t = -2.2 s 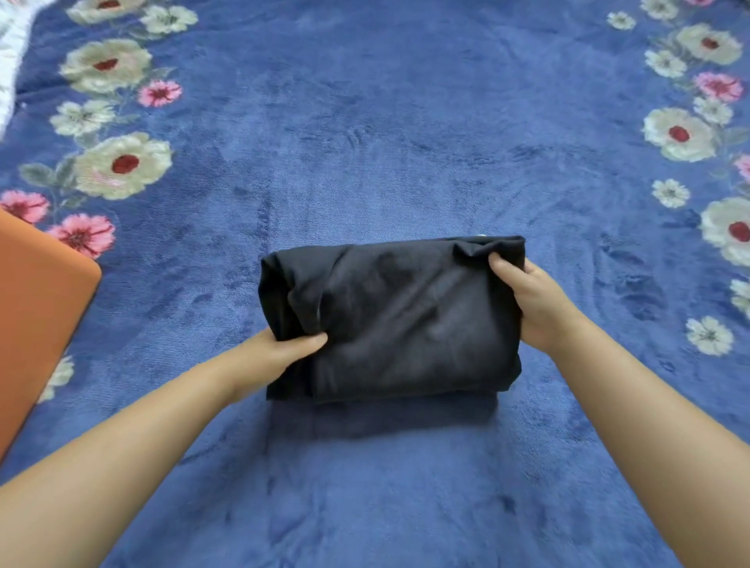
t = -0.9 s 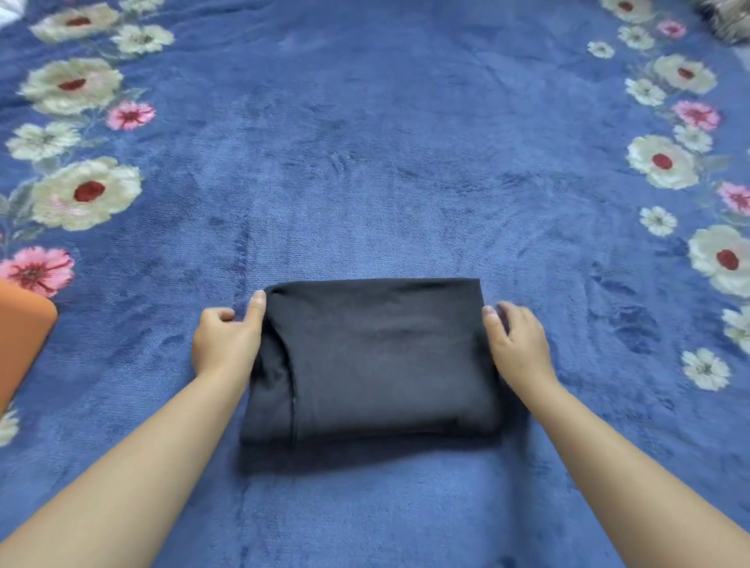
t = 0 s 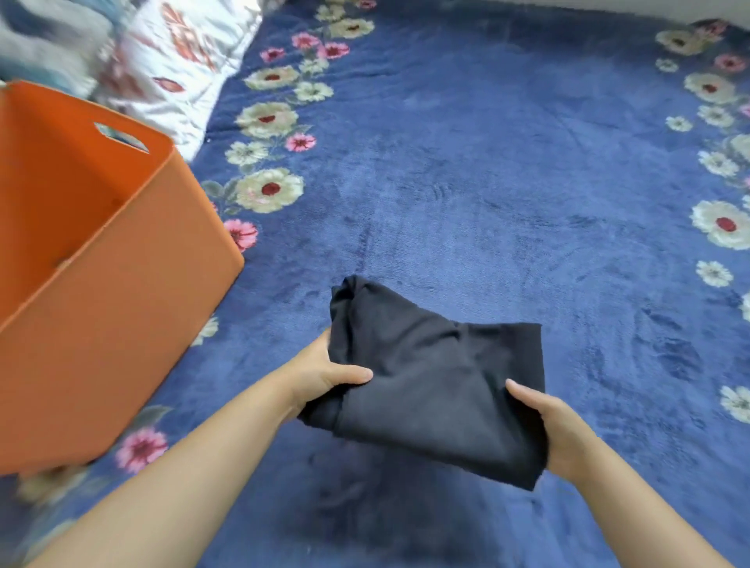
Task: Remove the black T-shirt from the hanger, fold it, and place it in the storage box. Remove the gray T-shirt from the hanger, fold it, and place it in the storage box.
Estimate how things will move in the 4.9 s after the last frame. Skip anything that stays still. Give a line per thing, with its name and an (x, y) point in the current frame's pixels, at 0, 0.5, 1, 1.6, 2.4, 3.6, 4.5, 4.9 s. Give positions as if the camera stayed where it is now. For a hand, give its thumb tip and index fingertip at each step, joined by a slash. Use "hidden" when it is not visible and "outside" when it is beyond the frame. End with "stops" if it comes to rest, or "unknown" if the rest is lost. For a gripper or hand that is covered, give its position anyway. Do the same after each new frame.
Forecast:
black T-shirt: (431, 384) (238, 225) (89, 301) (151, 377) (148, 398) (154, 379) (154, 379) hidden
orange storage box: (100, 281) (100, 281) (100, 281) (100, 281) (100, 281) (98, 316) (126, 167) (126, 167)
left hand: (373, 373)/(365, 322) outside outside (15, 319)/(30, 291) (53, 317)/(83, 293) outside outside unknown
right hand: (498, 381)/(481, 390) (202, 133)/(185, 156) (5, 269)/(61, 256) (98, 383)/(131, 384) (140, 348)/(160, 341) (102, 289)/(153, 229) (148, 137)/(208, 81) unknown

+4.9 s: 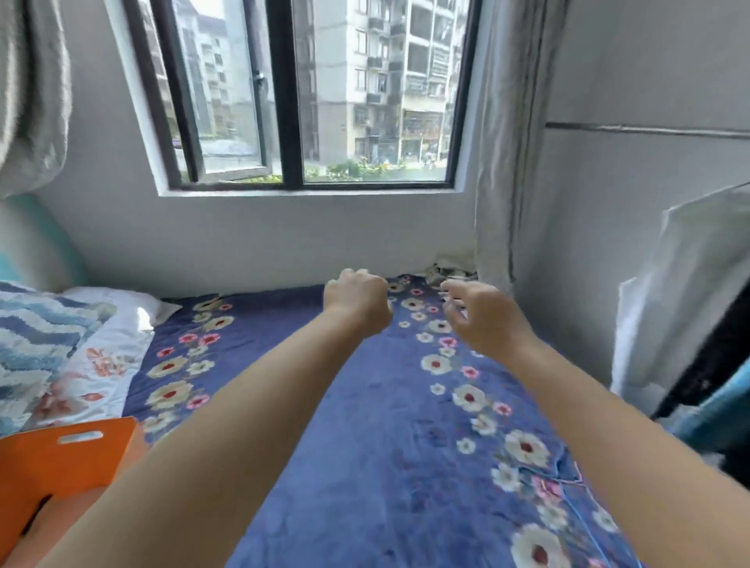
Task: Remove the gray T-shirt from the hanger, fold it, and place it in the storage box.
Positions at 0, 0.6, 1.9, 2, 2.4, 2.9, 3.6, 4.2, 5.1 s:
gray T-shirt: hidden hidden outside outside outside outside outside (683, 279) (580, 282)
green plastic hanger: hidden hidden outside outside outside outside outside outside (705, 172)
left hand: (390, 295)/(381, 290) outside/(727, 212) outside outside outside outside outside (708, 158)/(697, 174) (565, 145)/(579, 156)
right hand: (450, 295)/(446, 278) outside outside outside outside outside outside (720, 165)/(715, 180) (646, 177)/(640, 184)

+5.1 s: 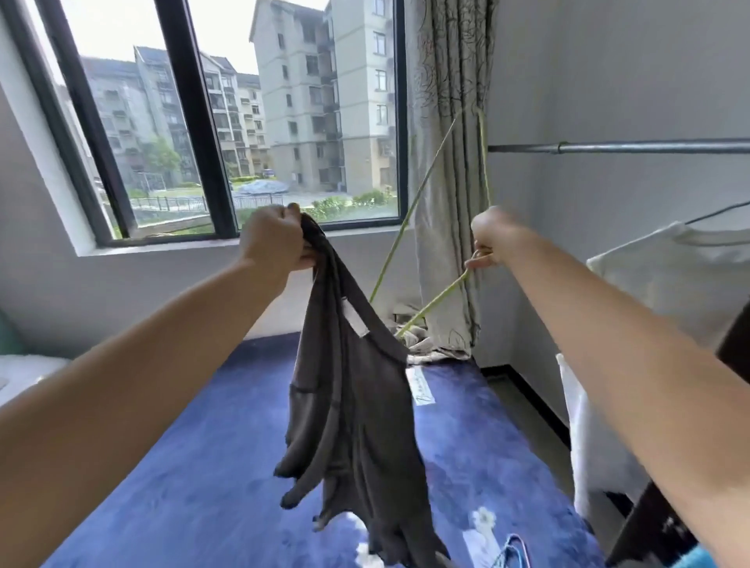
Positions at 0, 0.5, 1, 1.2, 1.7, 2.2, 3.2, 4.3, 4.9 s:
gray T-shirt: (357, 410) (319, 469) (328, 515) (308, 502) (309, 420) (402, 371) (249, 444) (224, 442) (295, 436)
green plastic hanger: (451, 252) (480, 461) outside stops
left hand: (289, 207)/(304, 224) (306, 324)/(305, 346) (319, 390)/(315, 410) (300, 376)/(295, 400) (230, 344)/(227, 352) (314, 256)/(325, 249) (225, 245)/(234, 245) (186, 197)/(186, 203) (183, 269)/(190, 265)
right hand: (483, 234)/(476, 243) (485, 420)/(481, 411) (406, 537)/(403, 521) (324, 483)/(308, 452) (328, 300)/(319, 310) (395, 205)/(391, 212) (363, 405)/(361, 391) (234, 436)/(244, 399) (413, 344)/(409, 354)

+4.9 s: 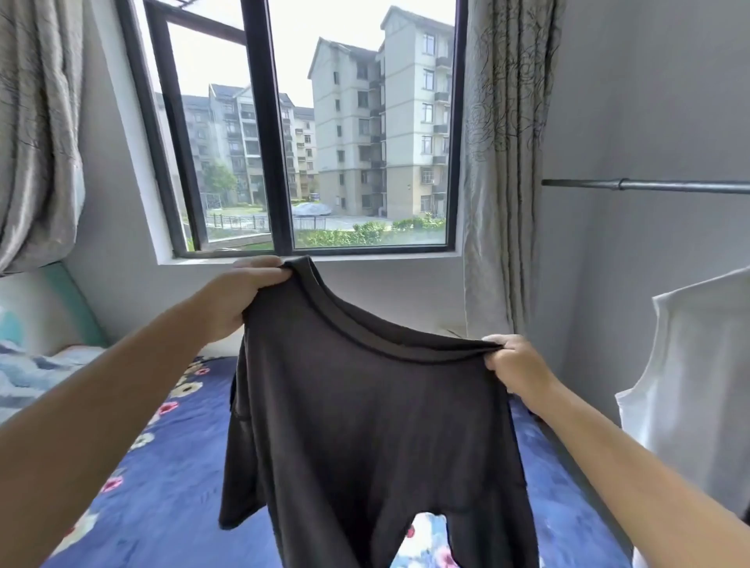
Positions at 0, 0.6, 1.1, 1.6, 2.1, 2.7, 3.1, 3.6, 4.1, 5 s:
gray T-shirt: (375, 433) (328, 541) outside hidden outside outside outside outside outside outside
left hand: (300, 277)/(308, 274) (222, 404)/(247, 386) (67, 547)/(67, 530) unknown
right hand: (488, 360)/(483, 368) (476, 333)/(466, 345) (409, 557)/(420, 554) unknown

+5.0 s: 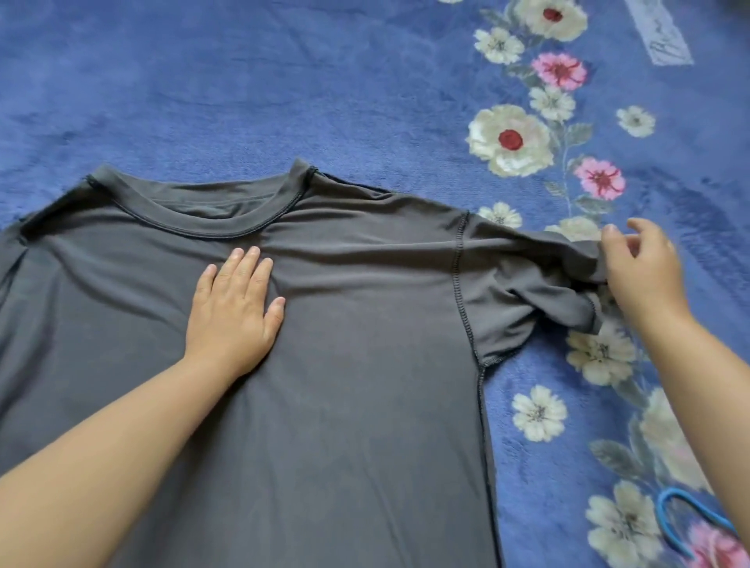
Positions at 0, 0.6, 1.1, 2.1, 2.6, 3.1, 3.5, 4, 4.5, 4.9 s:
gray T-shirt: (270, 392) (320, 357) (332, 344) (260, 398) (256, 399) (256, 397) (253, 393) (260, 378) (255, 378) (259, 394)
left hand: (279, 298)/(259, 273) (374, 181)/(364, 179) (376, 181)/(364, 154) (266, 306)/(248, 275) (331, 276)/(331, 280) (320, 289)/(295, 264) (272, 281)/(264, 259) (266, 282)/(263, 251) (269, 280)/(265, 250) (272, 284)/(271, 265)
right hand: (589, 230)/(618, 222) (562, 271)/(564, 267) (573, 257)/(571, 270) (455, 360)/(447, 307) (423, 343)/(422, 341) (470, 360)/(458, 330) (466, 284)/(465, 294) (437, 188)/(436, 195) (398, 214)/(413, 188) (335, 295)/(367, 247)

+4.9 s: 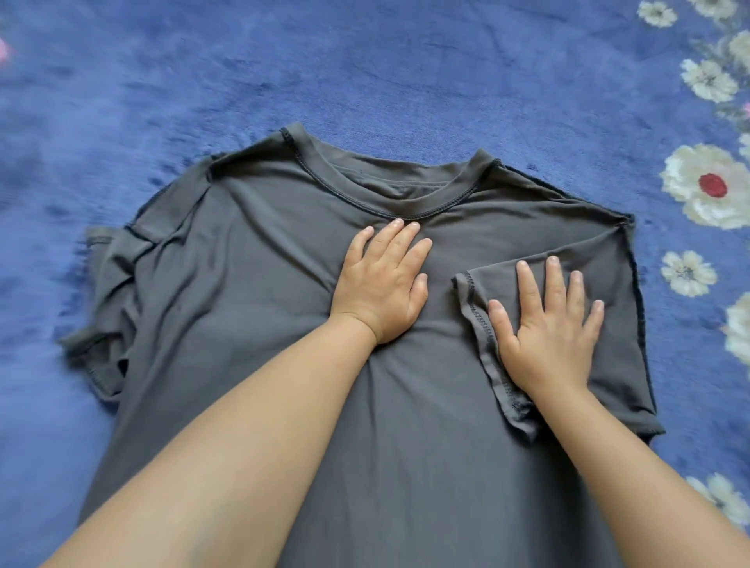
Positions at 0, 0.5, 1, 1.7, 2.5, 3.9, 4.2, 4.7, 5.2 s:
gray T-shirt: (375, 386) (358, 406) (326, 394) (300, 382) (267, 339) (259, 361) (108, 437) (292, 383) (256, 391)
left hand: (418, 278)/(410, 256) (101, 288)/(88, 276) outside (41, 313)/(35, 324) (11, 299)/outside outside (40, 353)/(44, 264) (58, 372)/(102, 343) (61, 376)/(92, 368)
right hand: (491, 306)/(519, 263) (347, 322)/(370, 279) (272, 350)/(294, 313) (246, 258)/(269, 266) (274, 139)/(279, 148) (188, 202)/(185, 154) (301, 159)/(308, 151) (239, 238)/(245, 240) (159, 175)/(167, 145)

